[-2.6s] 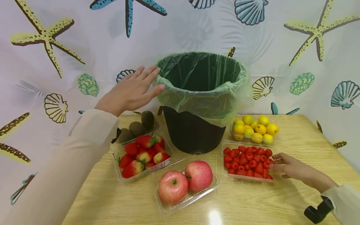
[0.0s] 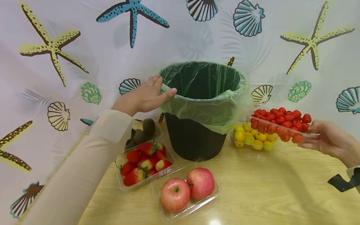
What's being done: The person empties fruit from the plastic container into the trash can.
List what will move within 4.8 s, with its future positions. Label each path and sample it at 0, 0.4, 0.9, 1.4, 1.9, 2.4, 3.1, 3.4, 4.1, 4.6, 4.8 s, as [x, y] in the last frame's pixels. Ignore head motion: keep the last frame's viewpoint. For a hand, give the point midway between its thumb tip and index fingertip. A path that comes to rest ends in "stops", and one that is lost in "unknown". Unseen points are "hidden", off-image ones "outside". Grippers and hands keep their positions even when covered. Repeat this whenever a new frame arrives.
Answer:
clear plastic berry container: [281, 126] [282, 115] [287, 101] [292, 84] [276, 75] [247, 73] [219, 81] [215, 85] [211, 85] stops
bunch of small red berries: [280, 124] [282, 113] [288, 100] [293, 83] [277, 74] [249, 72] [222, 78] [216, 83] [203, 97] [199, 96] [198, 95]
right hand: [285, 127] [284, 115] [288, 100] [293, 83] [278, 74] [252, 73] [224, 71] [212, 75] [204, 82] stops

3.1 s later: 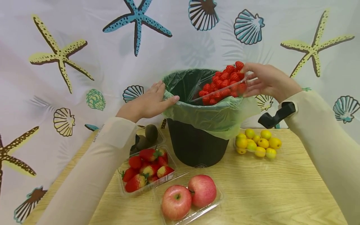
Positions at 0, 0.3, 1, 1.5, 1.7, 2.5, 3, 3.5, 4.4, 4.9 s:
clear plastic berry container: [220, 88] [216, 91] [212, 91] [210, 91] [210, 91] [211, 88] [223, 87] [214, 86] [206, 87] [208, 87]
bunch of small red berries: [223, 84] [217, 89] [205, 102] [201, 101] [200, 101] [194, 99] [210, 98] [209, 102] hidden hidden
right hand: [225, 77] [214, 81] [206, 88] [204, 89] [205, 88] [222, 76] [234, 73] [213, 75] [208, 83] [222, 75]

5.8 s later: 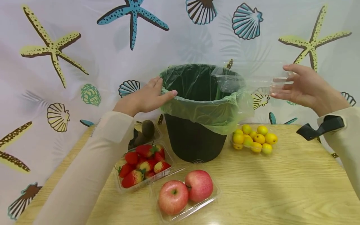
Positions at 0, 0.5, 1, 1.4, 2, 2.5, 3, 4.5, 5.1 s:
clear plastic berry container: [251, 77] [283, 87] [284, 112] [274, 138] [254, 164] [252, 166] [253, 169] [249, 173] [249, 173]
right hand: [263, 71] [293, 84] [294, 106] [277, 129] [262, 150] [256, 158] [251, 163] [254, 139] [256, 136]

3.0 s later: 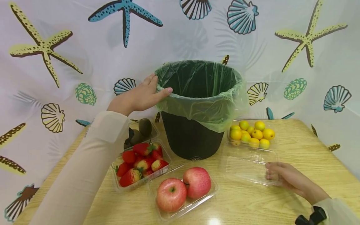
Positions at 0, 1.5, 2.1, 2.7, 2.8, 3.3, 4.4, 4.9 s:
clear plastic yellow-fruit container: [251, 136] [251, 136] [249, 135] [249, 136] [249, 137] [251, 135] [275, 103] [279, 92]
bunch of small yellow fruits: [251, 134] [251, 134] [250, 134] [249, 135] [249, 135] [251, 133] [274, 102] [277, 90]
right hand: [248, 159] [252, 135] [253, 132] [251, 132] [251, 132] [253, 132] [276, 109] [281, 97]

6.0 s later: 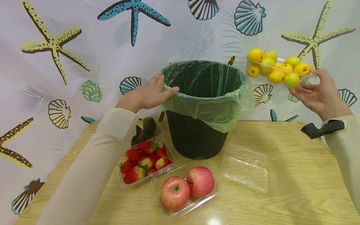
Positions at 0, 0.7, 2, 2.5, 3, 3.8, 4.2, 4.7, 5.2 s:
clear plastic yellow-fruit container: [280, 70] [247, 66] [213, 79] [213, 78] [210, 79] [222, 71] [244, 71] [271, 73] [292, 93]
bunch of small yellow fruits: [278, 68] [246, 64] [213, 79] [207, 92] hidden hidden hidden hidden hidden
right hand: [281, 78] [252, 72] [217, 71] [211, 76] [216, 69] [234, 67] [251, 68] [280, 73] [295, 91]

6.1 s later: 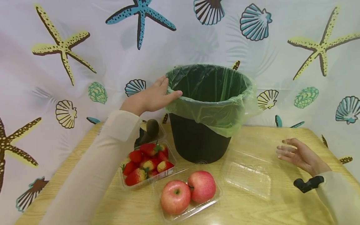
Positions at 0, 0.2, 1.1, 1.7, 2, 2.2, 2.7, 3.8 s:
right hand: [266, 137] [263, 141] [259, 145] [266, 135] [262, 122] [255, 112] [239, 90] [218, 79]

